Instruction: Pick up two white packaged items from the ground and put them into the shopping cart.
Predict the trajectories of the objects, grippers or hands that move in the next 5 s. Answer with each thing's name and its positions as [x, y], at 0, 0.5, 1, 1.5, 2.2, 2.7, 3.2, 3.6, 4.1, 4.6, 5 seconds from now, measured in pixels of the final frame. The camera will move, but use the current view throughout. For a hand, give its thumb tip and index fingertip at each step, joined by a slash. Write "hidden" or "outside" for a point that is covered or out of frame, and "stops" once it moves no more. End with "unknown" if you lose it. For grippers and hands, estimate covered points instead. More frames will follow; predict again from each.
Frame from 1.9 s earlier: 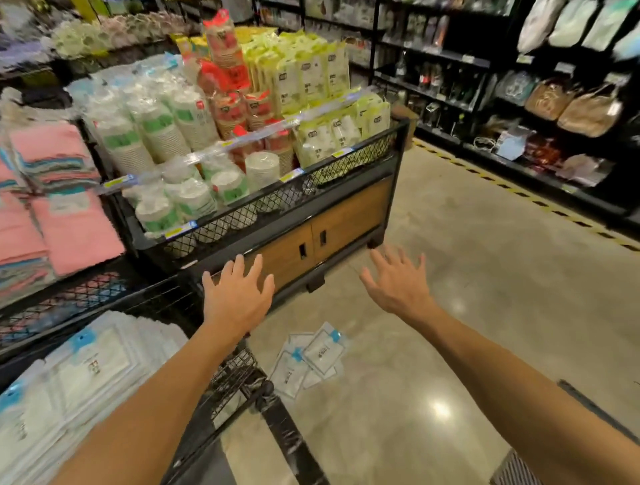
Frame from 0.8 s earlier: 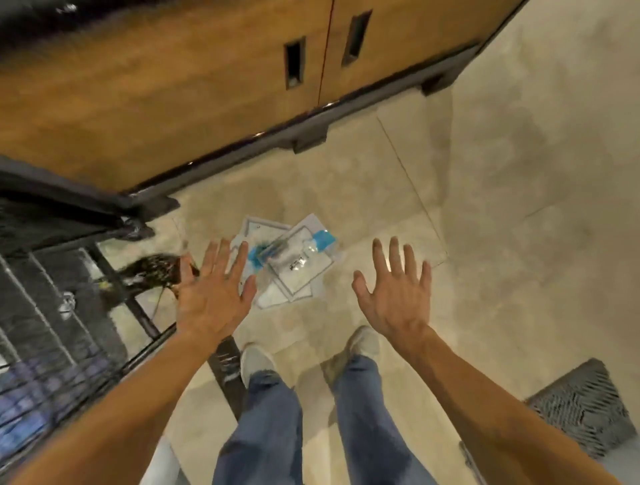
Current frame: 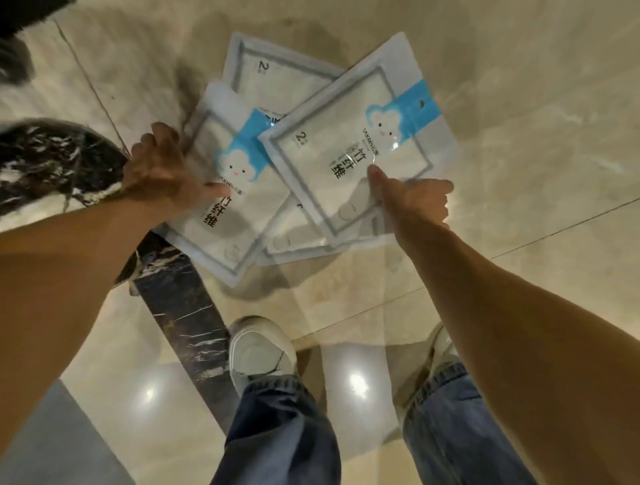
white cloth packet with blue tab: [358, 148] [419, 148] outside hidden hidden hidden hidden hidden hidden hidden hidden
white cloth packet with blue tab: [238, 168] [240, 147] outside hidden hidden hidden hidden hidden hidden hidden hidden
right hand: [367, 164]/[422, 189] [437, 167]/[450, 162] outside unknown

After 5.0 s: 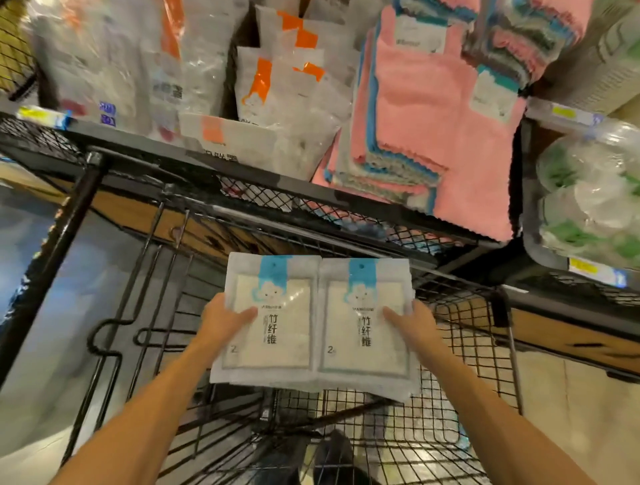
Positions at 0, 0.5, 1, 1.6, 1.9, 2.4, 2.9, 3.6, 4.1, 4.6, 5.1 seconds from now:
white cloth packet with blue tab: [268, 321] [276, 320] [284, 340] [284, 340] hidden hidden hidden hidden hidden hidden hidden
left hand: [256, 310]/[238, 304] [269, 315]/[254, 288] [315, 256]/[292, 214] outside unknown
right hand: [384, 311]/[394, 310] [374, 307]/[402, 304] [430, 276]/[452, 247] unknown

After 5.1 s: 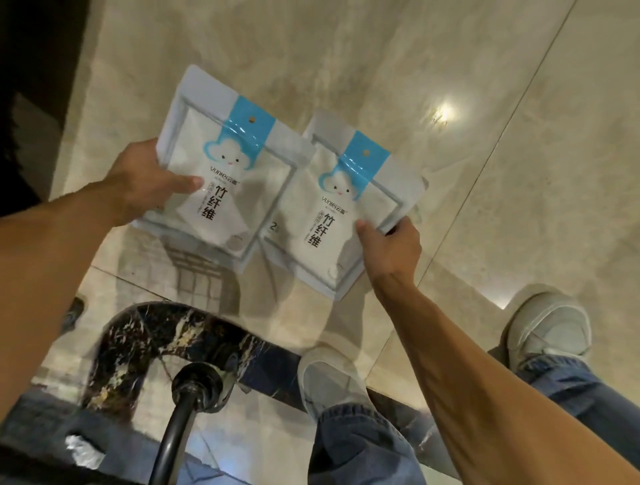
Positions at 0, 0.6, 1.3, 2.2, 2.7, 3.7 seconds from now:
white cloth packet with blue tab: [226, 172] outside hidden hidden hidden hidden
white cloth packet with blue tab: [336, 208] [612, 49] hidden hidden hidden hidden
left hand: [201, 185]/[189, 168] outside unknown
right hand: [362, 221]/[376, 218] outside unknown

